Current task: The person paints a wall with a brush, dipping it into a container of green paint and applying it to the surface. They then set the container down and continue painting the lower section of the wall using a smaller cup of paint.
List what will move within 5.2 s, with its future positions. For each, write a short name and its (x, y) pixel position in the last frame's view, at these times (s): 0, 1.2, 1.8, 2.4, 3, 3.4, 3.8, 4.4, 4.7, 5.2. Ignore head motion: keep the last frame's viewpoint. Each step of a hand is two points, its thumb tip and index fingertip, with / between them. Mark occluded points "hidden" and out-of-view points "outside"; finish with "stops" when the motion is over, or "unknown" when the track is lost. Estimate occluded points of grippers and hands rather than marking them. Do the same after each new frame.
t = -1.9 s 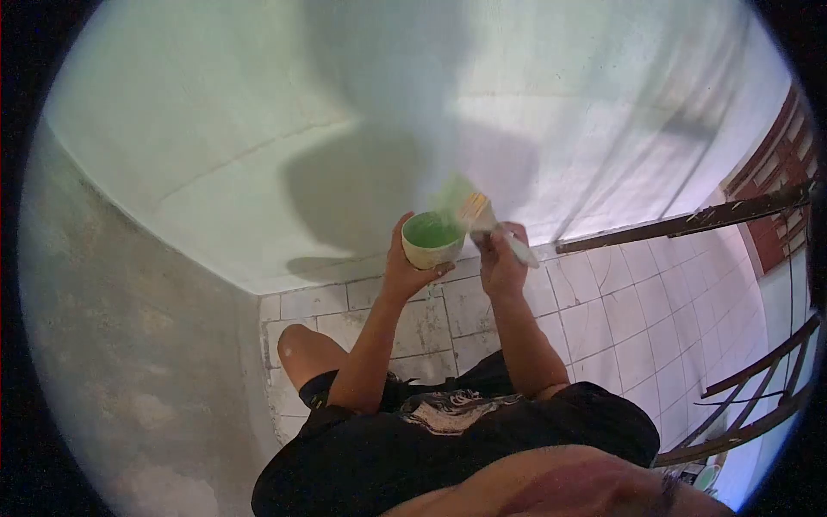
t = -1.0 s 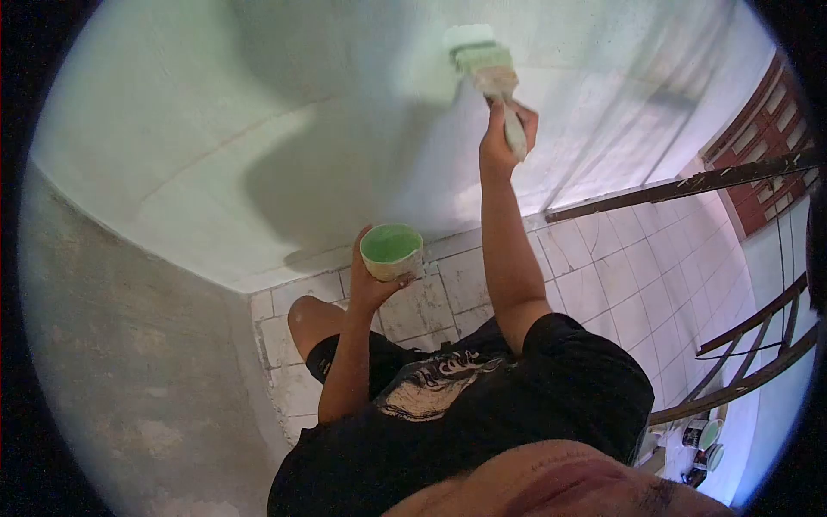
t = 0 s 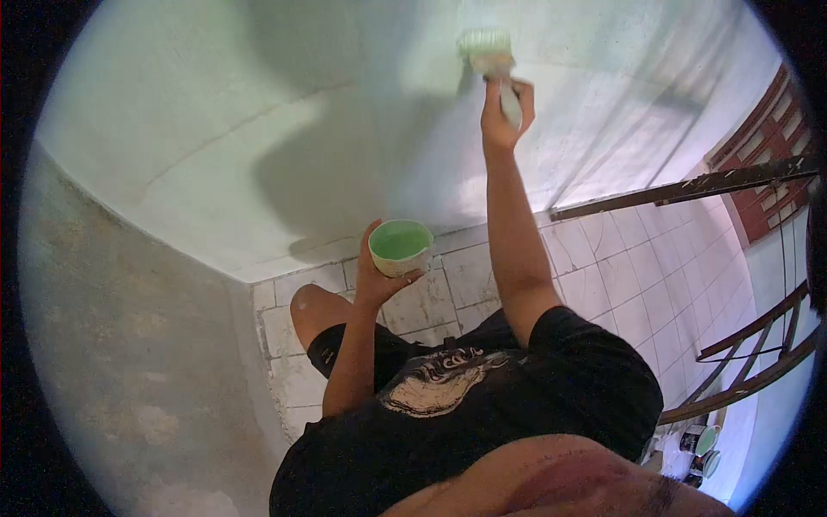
plastic cup of green paint: (401, 247) (422, 254) (404, 256) (415, 265) (430, 264) (432, 277) (427, 262) (440, 290) (440, 295) (441, 298)
paintbrush with pale handle: (495, 70) (485, 136) (479, 160) (500, 143) (487, 221) (496, 208) (469, 195) (482, 170) (466, 209) (469, 199)
left hand: (423, 275)/(381, 222) (435, 285)/(401, 231) (422, 287)/(384, 233) (433, 297)/(396, 241) (441, 281)/(416, 251) (443, 287)/(418, 265) (435, 281)/(409, 261) (443, 307)/(428, 288) (443, 315)/(424, 291) (409, 327)/(399, 304)
right hand: (497, 79)/(502, 83) (488, 129)/(491, 135) (477, 166)/(481, 167) (498, 144)/(503, 146) (490, 225)/(495, 223) (502, 215)/(506, 211) (470, 203)/(476, 201) (482, 180)/(487, 178) (465, 215)/(469, 214) (468, 202)/(471, 200)

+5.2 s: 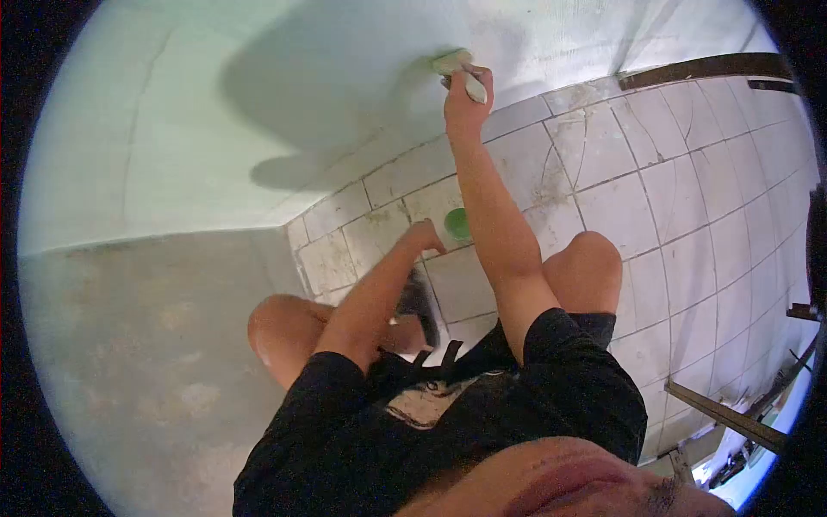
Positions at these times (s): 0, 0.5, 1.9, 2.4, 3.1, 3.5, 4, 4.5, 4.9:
paintbrush with pale handle: (461, 70) (485, 108) (509, 132) (493, 134) (490, 116) (484, 110) (513, 129) (508, 140) (489, 117)
cigarette: hidden (385, 95) (358, 192) (365, 188) hidden hidden hidden hidden hidden
left hand: (441, 248)/(430, 218) (409, 105)/(400, 89) (377, 205)/(380, 183) (375, 201)/(379, 179) (373, 213)/(384, 186) (381, 208)/(390, 184) (448, 210)/(444, 203) (435, 218)/(433, 219) (408, 214)/(414, 200)
right hand: (460, 74)/(466, 71) (485, 115)/(490, 112) (512, 136)/(517, 133) (493, 138)/(496, 136) (486, 118)/(492, 119) (486, 122)/(491, 121) (515, 136)/(518, 135) (516, 147)/(517, 140) (492, 128)/(493, 123)

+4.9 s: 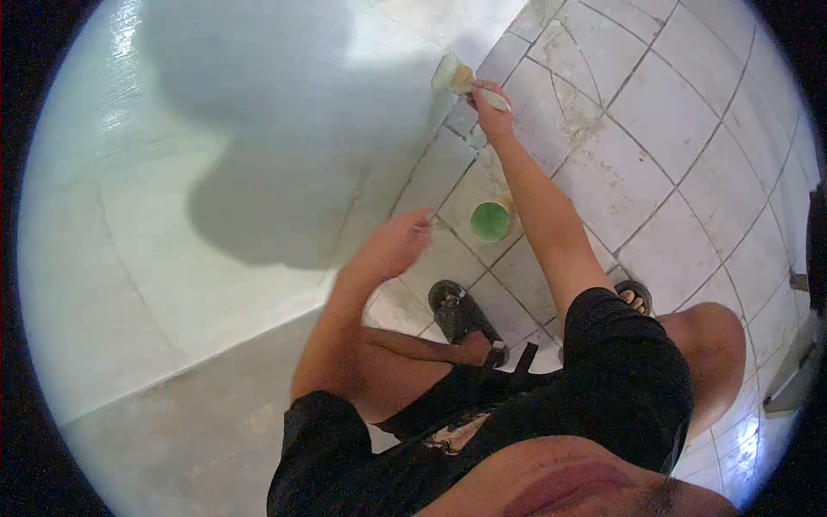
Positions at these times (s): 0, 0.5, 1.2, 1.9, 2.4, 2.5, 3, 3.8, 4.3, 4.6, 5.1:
paintbrush with pale handle: (465, 81) (452, 82) (474, 93) (473, 97) (326, 22) (396, 57) (478, 97) (452, 75) (370, 62) (233, 18) (339, 36)
cigarette: hidden hidden (337, 167) (336, 176) (325, 196) (322, 201) (311, 222) (320, 226) (325, 239) (349, 215) (305, 256)
left hand: (425, 231)/(427, 212) (340, 149)/(329, 129) (363, 169)/(345, 143) (356, 182)/(346, 154) (340, 202)/(337, 168) (339, 207)/(338, 173) (339, 223)/(338, 190) (340, 232)/(345, 203) (342, 239)/(350, 211) (358, 218)/(365, 197) (310, 256)/(314, 240)
right hand: (475, 90)/(473, 84) (455, 83)/(455, 79) (477, 96)/(478, 92) (472, 96)/(474, 93) (341, 34)/(346, 28) (410, 64)/(413, 61) (481, 101)/(482, 97) (455, 78)/(459, 74) (370, 62)/(374, 56) (256, 26)/(259, 20) (338, 34)/(343, 31)

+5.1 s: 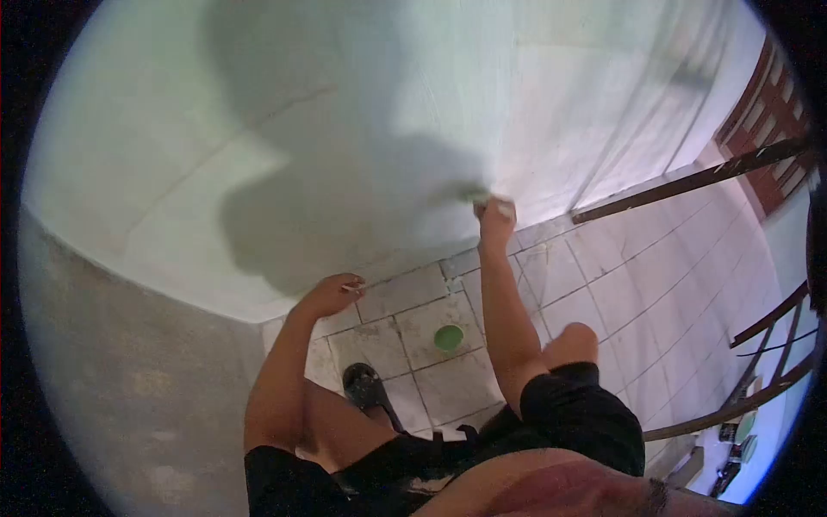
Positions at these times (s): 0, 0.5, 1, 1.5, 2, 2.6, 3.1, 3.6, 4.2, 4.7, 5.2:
paintbrush with pale handle: (488, 200) (511, 44) (500, 139) (501, 54) (513, 56) (491, 169) (509, 118) (484, 228) (502, 141) (484, 239) (515, 166)
cigarette: (351, 288) (344, 283) (343, 279) (333, 283) (335, 282) (326, 296) (337, 289) (334, 296) (334, 291) (323, 305) (338, 291)
left hand: (364, 292)/(361, 282) (356, 288)/(349, 276) (352, 288)/(344, 276) (342, 287)/(335, 277) (343, 287)/(337, 279) (337, 301)/(329, 293) (346, 296)/(338, 288) (342, 301)/(334, 292) (341, 295)/(334, 288) (339, 306)/(332, 298) (355, 292)/(348, 286)
right hand: (490, 200)/(491, 199) (523, 56)/(524, 59) (506, 130)/(509, 137) (500, 71)/(509, 71) (515, 47)/(519, 41) (506, 191)/(488, 181) (516, 141)/(500, 121) (494, 239)/(479, 226) (501, 138)/(489, 120) (495, 255)/(484, 243) (530, 178)/(533, 172)

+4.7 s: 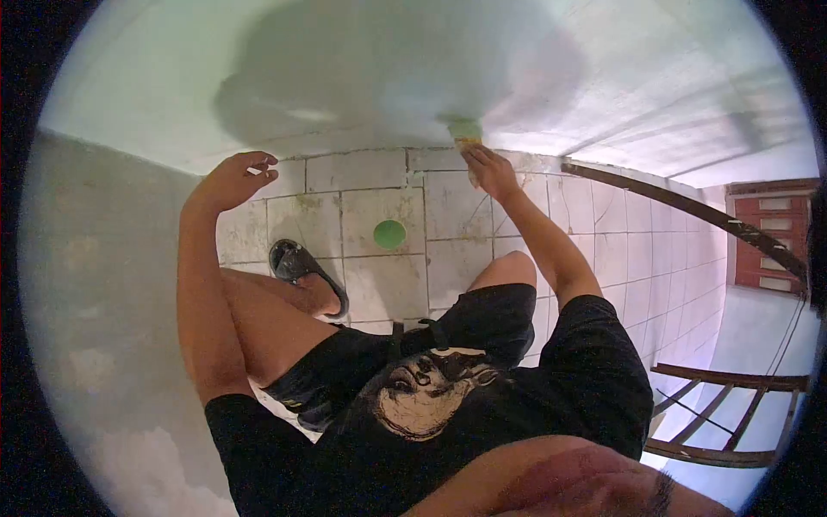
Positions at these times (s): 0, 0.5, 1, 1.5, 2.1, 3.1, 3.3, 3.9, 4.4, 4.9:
paintbrush with pale handle: (468, 145) (543, 83) (464, 163) (473, 125) (452, 170) (452, 166) (459, 187) (456, 134) (477, 109) (470, 218)
cigarette: (257, 169) (280, 155) (289, 154) (299, 162) (286, 168) (269, 170) (310, 161) (352, 152) (333, 145) hidden
left hand: (274, 174)/(272, 163) (298, 161)/(294, 151) (306, 161)/(302, 154) (316, 165)/(310, 160) (300, 171)/(295, 165) (293, 171)/(288, 164) (330, 166)/(321, 156) (373, 161)/(363, 146) (344, 155)/(336, 140) (380, 183)/(368, 177)
right hand: (473, 166)/(466, 149) (554, 104)/(560, 100) (466, 164)/(469, 165) (469, 144)/(477, 143) (449, 172)/(454, 173) (451, 173)/(456, 170) (456, 189)/(460, 187) (458, 137)/(464, 134) (469, 125)/(476, 123) (470, 216)/(473, 212)

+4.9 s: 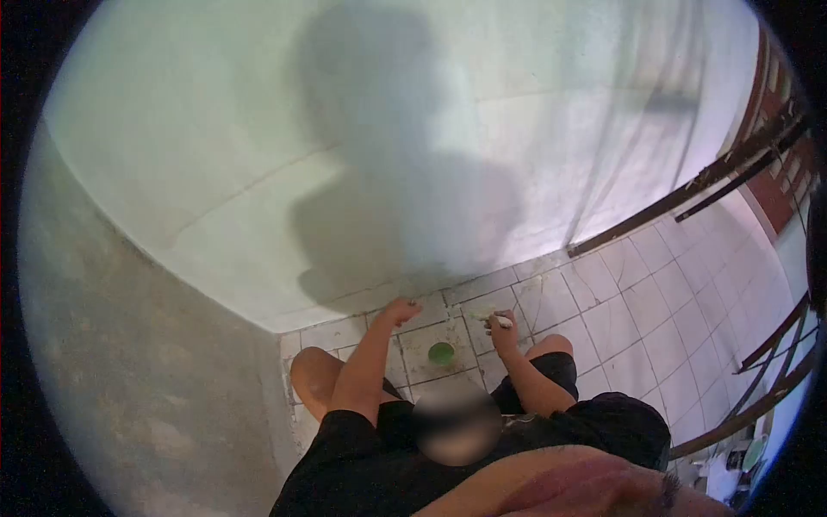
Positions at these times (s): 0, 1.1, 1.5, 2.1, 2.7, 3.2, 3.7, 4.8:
plastic cup of green paint: (442, 353) (441, 356) (441, 356) (451, 356) (461, 357) (495, 320) (528, 299) (519, 365)
paintbrush with pale handle: (492, 317) (501, 330) (498, 336) (511, 335) (522, 334) (541, 309) (567, 280) (544, 343)
left hand: (420, 312)/(412, 311) (431, 357)/(427, 360) (438, 360)/(435, 363) (435, 360)/(430, 351) (442, 361)/(441, 348) (478, 320)/(475, 326) (517, 306)/(511, 306) (503, 367)/(500, 376)
right hand: (491, 315)/(494, 312) (498, 330)/(498, 331) (492, 335)/(494, 337) (497, 334)/(498, 332) (519, 335)/(520, 334) (544, 310)/(544, 312) (573, 281)/(572, 281) (537, 353)/(541, 349)

